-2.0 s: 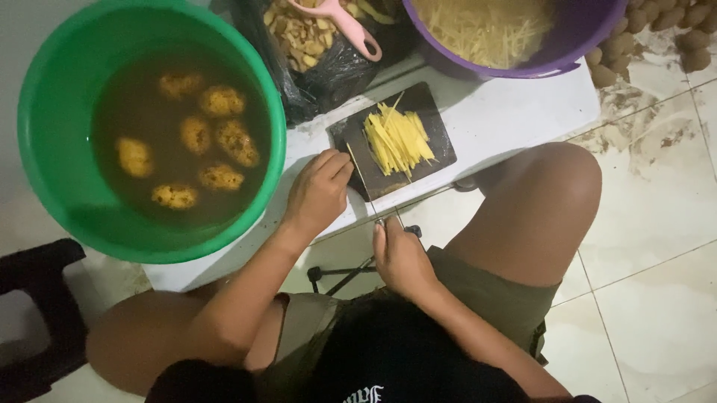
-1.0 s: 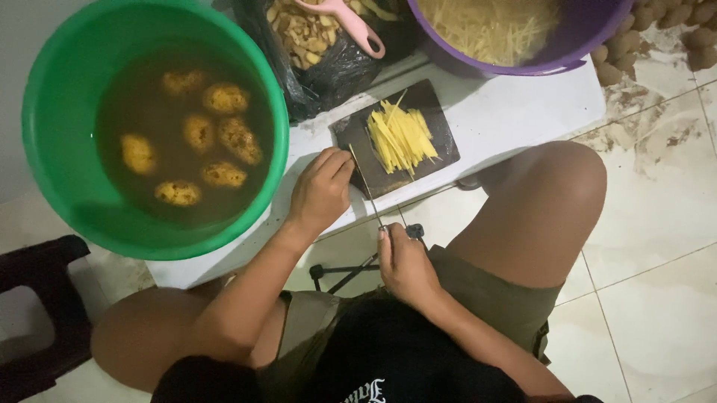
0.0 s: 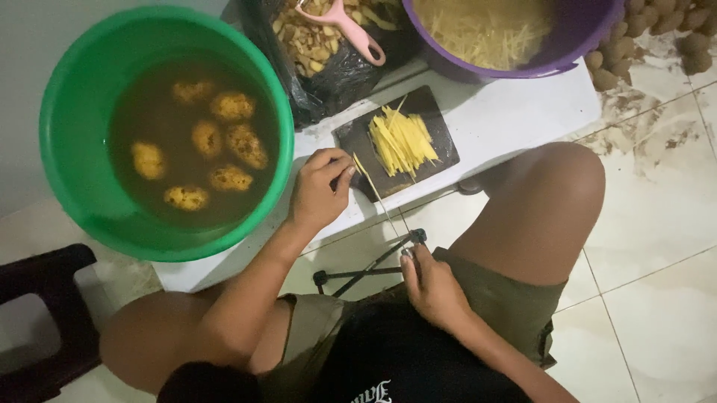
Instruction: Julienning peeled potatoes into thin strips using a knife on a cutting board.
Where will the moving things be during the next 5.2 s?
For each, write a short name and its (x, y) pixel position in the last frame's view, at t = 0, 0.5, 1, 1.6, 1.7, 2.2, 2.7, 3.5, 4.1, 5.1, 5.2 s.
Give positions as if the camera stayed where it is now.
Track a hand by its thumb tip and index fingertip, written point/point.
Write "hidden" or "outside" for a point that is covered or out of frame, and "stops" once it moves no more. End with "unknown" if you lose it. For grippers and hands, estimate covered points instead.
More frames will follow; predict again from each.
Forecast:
kitchen knife: (390, 222) (400, 208) (400, 211) (388, 213) (393, 208) (434, 192) (472, 183) (471, 184) (473, 182) (460, 185) (457, 185)
small potato slice: (356, 165) (376, 164) hidden hidden hidden hidden hidden hidden hidden hidden hidden
pile of potato strips: (401, 141) (401, 141) (401, 141) (401, 141) (401, 141) (401, 141) (414, 152) (394, 136) (396, 134) (420, 149) (420, 151)
left hand: (350, 167)/(353, 166) (388, 206)/(377, 175) (392, 192)/(383, 162) (362, 155)/(363, 134) (362, 157)/(363, 135) (373, 153)/(378, 138) (423, 143)/(429, 142) (425, 150)/(433, 153) (431, 146)/(438, 148) (437, 119)/(431, 118) (437, 112)/(429, 117)
right hand: (405, 261)/(407, 262) (404, 243)/(416, 224) (402, 243)/(412, 228) (403, 240)/(393, 244) (406, 236)/(396, 241) (441, 227)/(423, 220) (476, 222)/(456, 215) (473, 220)/(454, 216) (476, 218)/(457, 214) (462, 223)/(447, 220) (460, 225)/(445, 222)

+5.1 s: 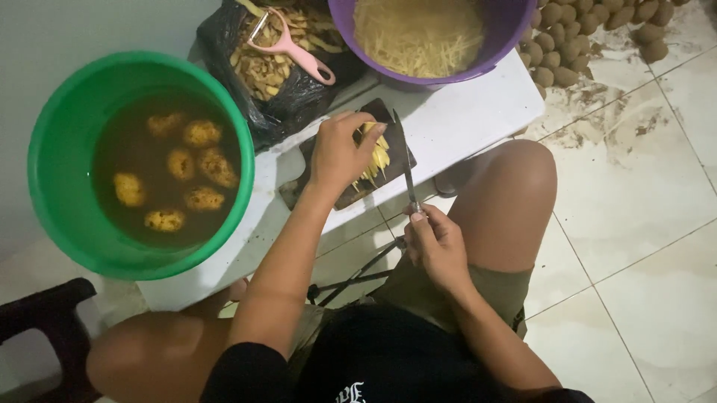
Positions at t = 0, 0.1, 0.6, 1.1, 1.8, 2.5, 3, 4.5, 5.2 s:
kitchen knife: (409, 181) (407, 182) (399, 196) (392, 201) (354, 213) (371, 205) (370, 205) (351, 208) (351, 204)
stack of potato slices: hidden hidden hidden (349, 138) (314, 180) (315, 177) (324, 178) (333, 178) (333, 180)
pile of potato strips: (372, 152) (372, 154) (368, 154) (359, 152) (359, 152) (359, 147) stops
left hand: (380, 123)/(377, 124) (379, 117)/(375, 123) (364, 116)/(358, 114) (333, 122)/(333, 110) (314, 188)/(311, 165) (313, 186)/(311, 164) (317, 179)/(315, 161) (322, 184)/(334, 181) (319, 181)/(334, 179)
right hand: (414, 216)/(401, 215) (412, 218)/(401, 217) (407, 226)/(395, 225) (403, 225)/(398, 221) (371, 240)/(371, 232) (382, 233)/(384, 225) (385, 231)/(378, 227) (361, 238)/(364, 236) (358, 231)/(367, 240)

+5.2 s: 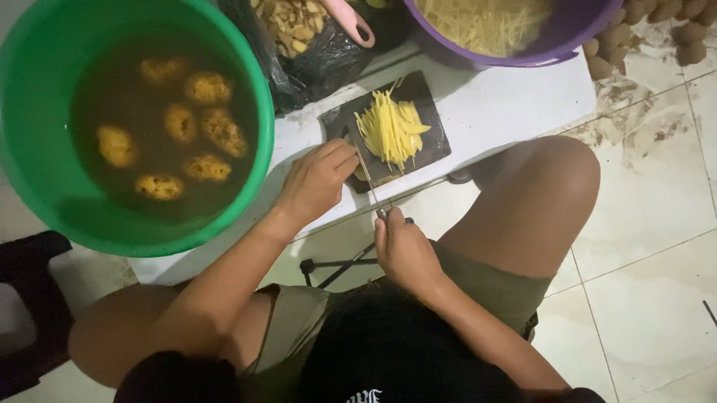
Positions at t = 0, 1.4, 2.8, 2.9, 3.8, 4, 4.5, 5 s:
kitchen knife: (373, 193) (372, 192) (380, 193) (375, 196) (371, 194) (371, 191) (387, 198) (373, 197)
right hand: (380, 224)/(386, 233) (382, 226)/(384, 228) (389, 226)/(391, 229) (384, 229)/(386, 230) (378, 229)/(386, 236) (378, 223)/(384, 231) (393, 230)/(397, 235) (382, 232)/(386, 234)

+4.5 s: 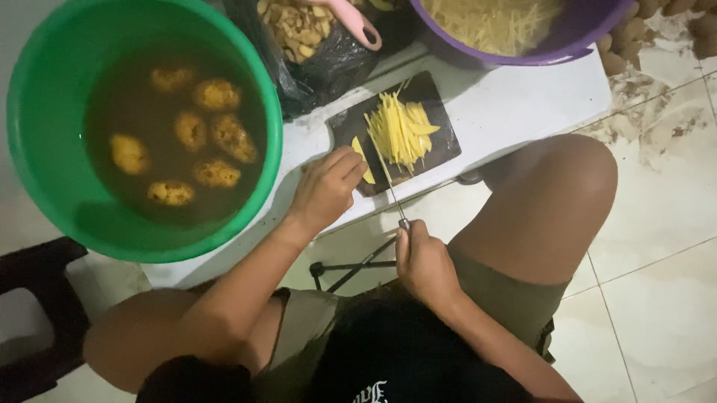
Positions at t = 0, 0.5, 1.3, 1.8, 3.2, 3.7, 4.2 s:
kitchen knife: (397, 201) (382, 201) (380, 196) (385, 205) (400, 191) (413, 181) (385, 201)
left hand: (349, 170)/(363, 168) (346, 168)/(362, 169) (348, 171)/(361, 168) (349, 169)/(361, 167) (408, 197)/(394, 154) (363, 151)/(366, 132) (354, 173)/(355, 169)
right hand: (403, 234)/(407, 239) (392, 236)/(395, 238) (386, 229)/(392, 238) (394, 239)/(400, 243) (400, 226)/(412, 208) (417, 220)/(419, 206) (395, 233)/(392, 227)

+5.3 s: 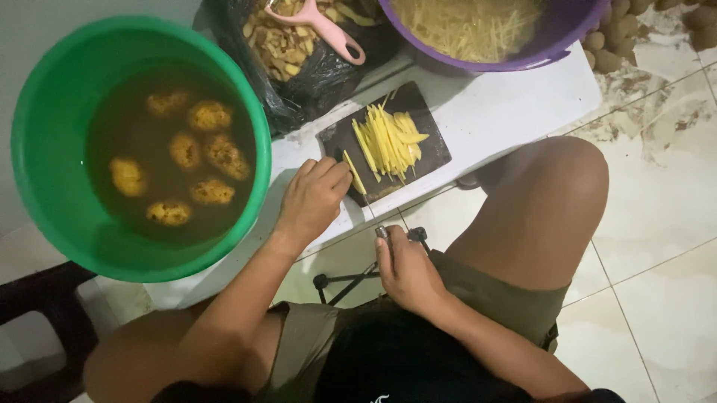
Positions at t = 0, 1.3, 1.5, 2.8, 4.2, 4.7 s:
kitchen knife: (371, 210) (380, 223) (388, 209) (374, 211) (371, 211) (378, 218)
right hand: (383, 244)/(383, 246) (388, 259)/(394, 264) (395, 246)/(396, 249) (383, 246)/(388, 250) (377, 241)/(384, 250) (386, 251)/(393, 256)

